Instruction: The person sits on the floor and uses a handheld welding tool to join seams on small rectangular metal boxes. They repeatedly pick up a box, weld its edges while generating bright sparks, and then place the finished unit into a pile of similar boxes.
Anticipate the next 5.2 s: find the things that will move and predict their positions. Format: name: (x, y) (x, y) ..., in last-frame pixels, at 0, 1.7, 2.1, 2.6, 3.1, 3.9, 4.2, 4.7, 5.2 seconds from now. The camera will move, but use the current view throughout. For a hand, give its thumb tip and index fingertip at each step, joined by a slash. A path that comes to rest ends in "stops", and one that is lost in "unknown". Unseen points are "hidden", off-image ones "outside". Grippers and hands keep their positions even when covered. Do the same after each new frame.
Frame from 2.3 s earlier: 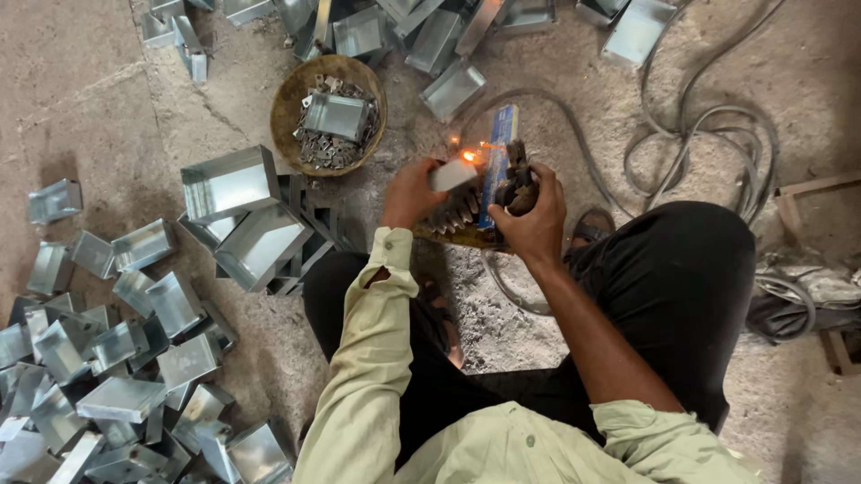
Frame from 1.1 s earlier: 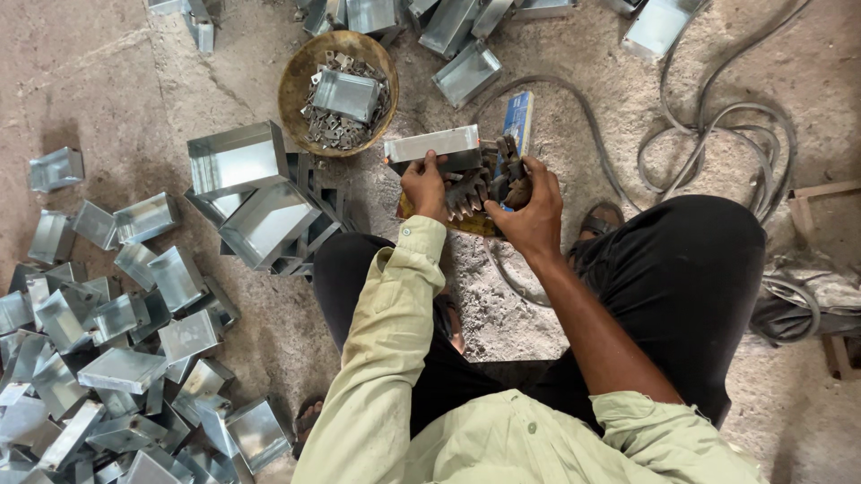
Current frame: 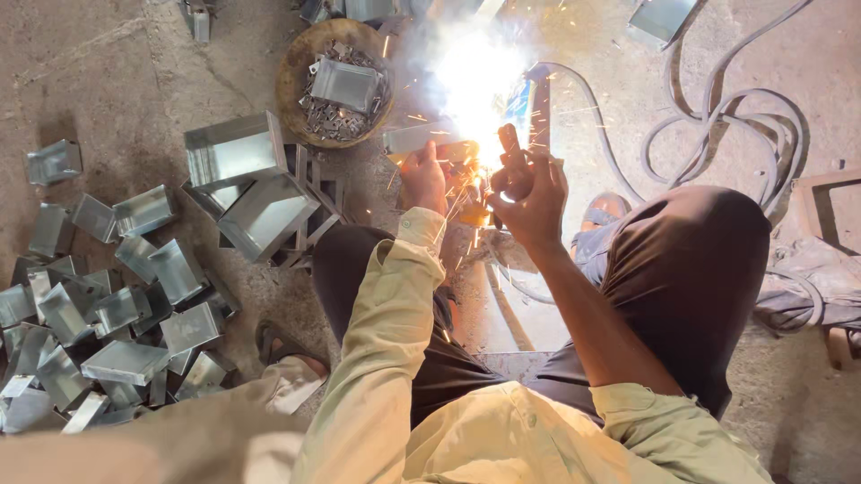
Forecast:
small rectangular metal box: (428, 144) (16, 273) hidden hidden hidden hidden hidden hidden hidden
small rectangular metal box: (234, 149) (234, 149) (234, 149) (244, 145) (404, 126) (439, 154) stops
left hand: (430, 141)/(438, 146) (14, 349)/(9, 319) (279, 243)/(254, 224) (252, 187)/(253, 181) (399, 151)/(386, 113) (419, 142)/(415, 102) (410, 139)/(396, 96) (395, 127)/(392, 95) (397, 127)/(391, 93)
right hand: (489, 190)/(518, 156) (493, 173)/(521, 137) (488, 181)/(522, 141) (494, 182)/(533, 145) (485, 182)/(526, 143) (480, 190)/(514, 143) stops

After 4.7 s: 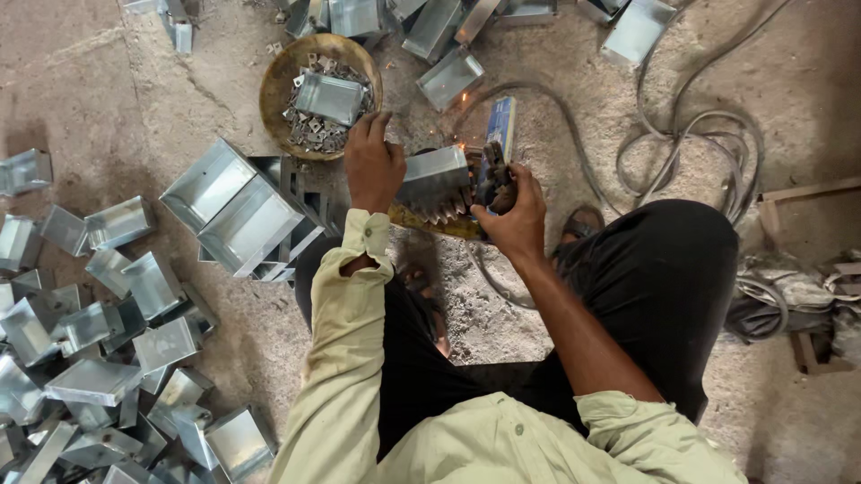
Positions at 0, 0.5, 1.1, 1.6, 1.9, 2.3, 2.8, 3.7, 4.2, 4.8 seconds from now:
small rectangular metal box: (433, 176) (433, 176) (433, 176) (432, 141) (411, 147) (415, 152) (413, 156) (415, 160) (416, 162) (430, 169)
left hand: (389, 144)/(387, 113) (391, 144)/(386, 110) (384, 139)/(380, 108) (424, 168)/(405, 146) (409, 151)/(407, 146) (412, 156)/(415, 159) (412, 158)/(417, 161) (414, 153)/(420, 158) (416, 151)/(421, 147) (430, 163)/(434, 153)

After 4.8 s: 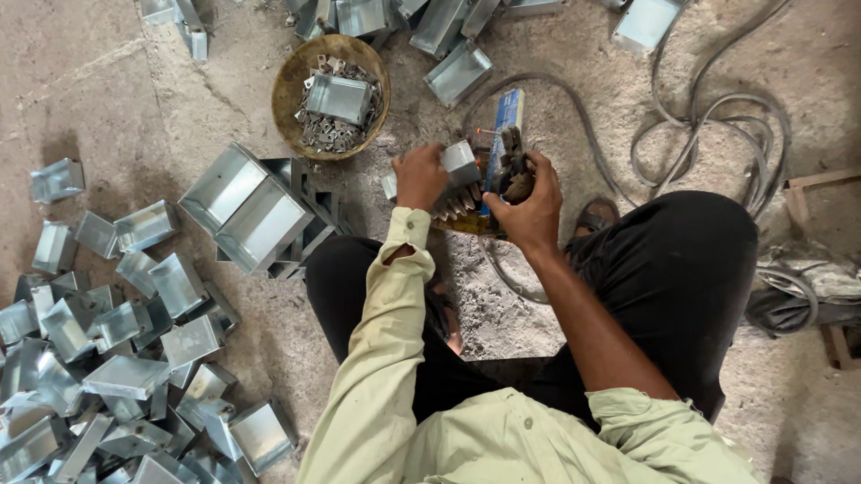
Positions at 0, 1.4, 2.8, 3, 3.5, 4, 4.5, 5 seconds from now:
small rectangular metal box: (437, 169) (436, 174) (436, 174) (446, 169) (424, 149) stops
left hand: (438, 164)/(442, 152) (377, 136)/(380, 122) (401, 139)/(390, 118) (446, 180)/(436, 147) (422, 150)/(420, 150) (424, 149)/(428, 153) stops
right hand: (489, 195)/(526, 154) (483, 201)/(514, 156) (486, 195)/(520, 154) (485, 196)/(520, 155) (482, 197)/(520, 156) (480, 200)/(513, 155) (480, 200)/(511, 156) (482, 198)/(507, 163)

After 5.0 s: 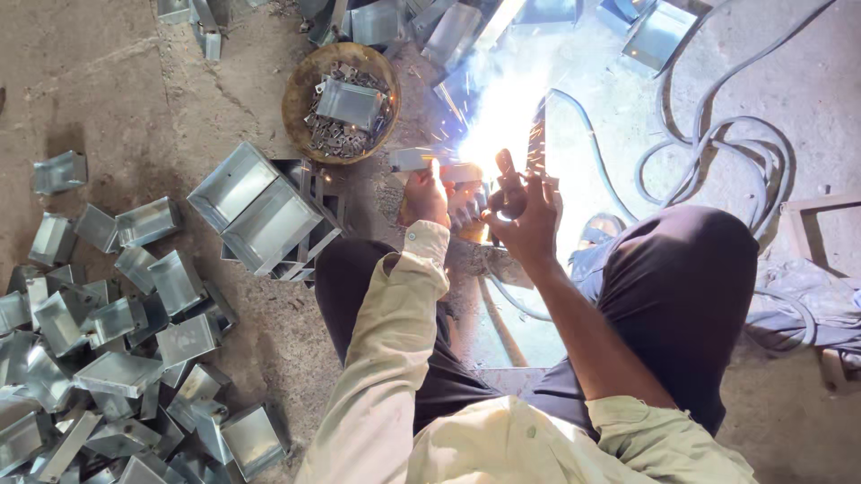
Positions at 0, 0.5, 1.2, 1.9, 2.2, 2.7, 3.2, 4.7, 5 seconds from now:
welding electrode holder: (510, 188) (512, 183) (533, 182) (519, 176) (518, 181) (513, 184) (516, 195) (519, 180) (517, 184)
small rectangular metal box: (433, 164) (430, 167) (102, 188) hidden hidden hidden hidden hidden hidden
small rectangular metal box: (270, 226) (270, 226) (270, 226) (283, 194) (427, 154) (462, 169) hidden (459, 176) (425, 148)
left hand: (433, 161)/(436, 168) (431, 165)/(433, 165) (156, 232)/(132, 226) (261, 216)/(252, 201) (420, 179)/(406, 144) (451, 187)/(442, 144) (423, 138)/(413, 121) (451, 184)/(446, 158) (425, 148)/(422, 145)
right hand: (486, 211)/(513, 178) (490, 206)/(527, 168) (503, 199)/(542, 165) (494, 197)/(533, 165) (490, 203)/(530, 168) (489, 206)/(524, 168) (490, 202)/(522, 167) (493, 199)/(532, 167) (491, 205)/(530, 171)

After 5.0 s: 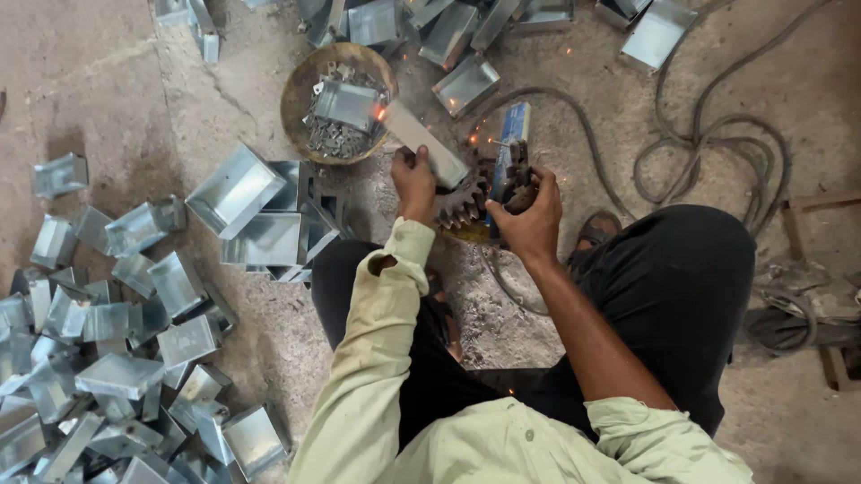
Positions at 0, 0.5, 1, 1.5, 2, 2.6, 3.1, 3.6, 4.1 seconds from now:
welding electrode holder: (518, 181) (501, 195) (503, 196) (506, 194) (518, 184) (525, 184) (518, 185) stops
small rectangular metal box: (424, 145) (431, 158) (435, 161) (435, 159) (435, 164) (434, 165) (465, 175) (455, 177) (455, 177)
left hand: (424, 144)/(420, 142) (431, 157)/(431, 160) (430, 161)/(437, 166) (432, 160)/(442, 167) (431, 160)/(436, 164) (455, 176)/(448, 155) (447, 157)/(448, 134) (411, 144)/(414, 126) (411, 142)/(414, 127)
right hand: (491, 204)/(531, 168) (481, 216)/(514, 179) (484, 219)/(513, 181) (479, 217)/(509, 184) (492, 206)/(530, 173) (498, 204)/(540, 171) (496, 206)/(530, 169) stops

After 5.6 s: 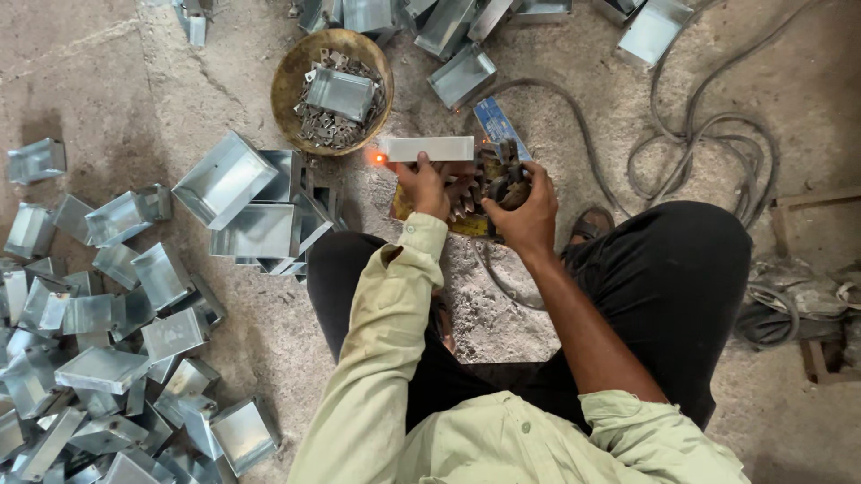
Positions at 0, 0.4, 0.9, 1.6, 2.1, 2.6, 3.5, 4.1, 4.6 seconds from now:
welding electrode holder: (511, 179) (504, 184) (504, 180) (516, 172) (523, 169) (525, 193) (542, 169) (511, 177) (507, 176)
small rectangular metal box: (429, 153) (428, 152) (428, 151) (427, 154) (414, 169) outside (38, 342) stops
small rectangular metal box: (225, 180) (225, 180) (225, 180) (225, 180) (225, 180) (225, 180) (372, 129) (455, 162) (442, 168)
left hand: (425, 156)/(421, 151) (425, 151)/(427, 155) (416, 154)/(421, 159) (413, 152)/(426, 158) (421, 148)/(427, 151) (184, 176)/(143, 162) (376, 157)/(347, 122) (451, 178)/(434, 126) (370, 112)/(381, 103)
right hand: (486, 199)/(523, 163) (481, 205)/(513, 167) (481, 202)/(511, 166) (488, 193)/(527, 160) (493, 189)/(532, 156) (520, 176)/(526, 162) (520, 186)/(542, 170) (485, 209)/(521, 159) (484, 211)/(517, 161)

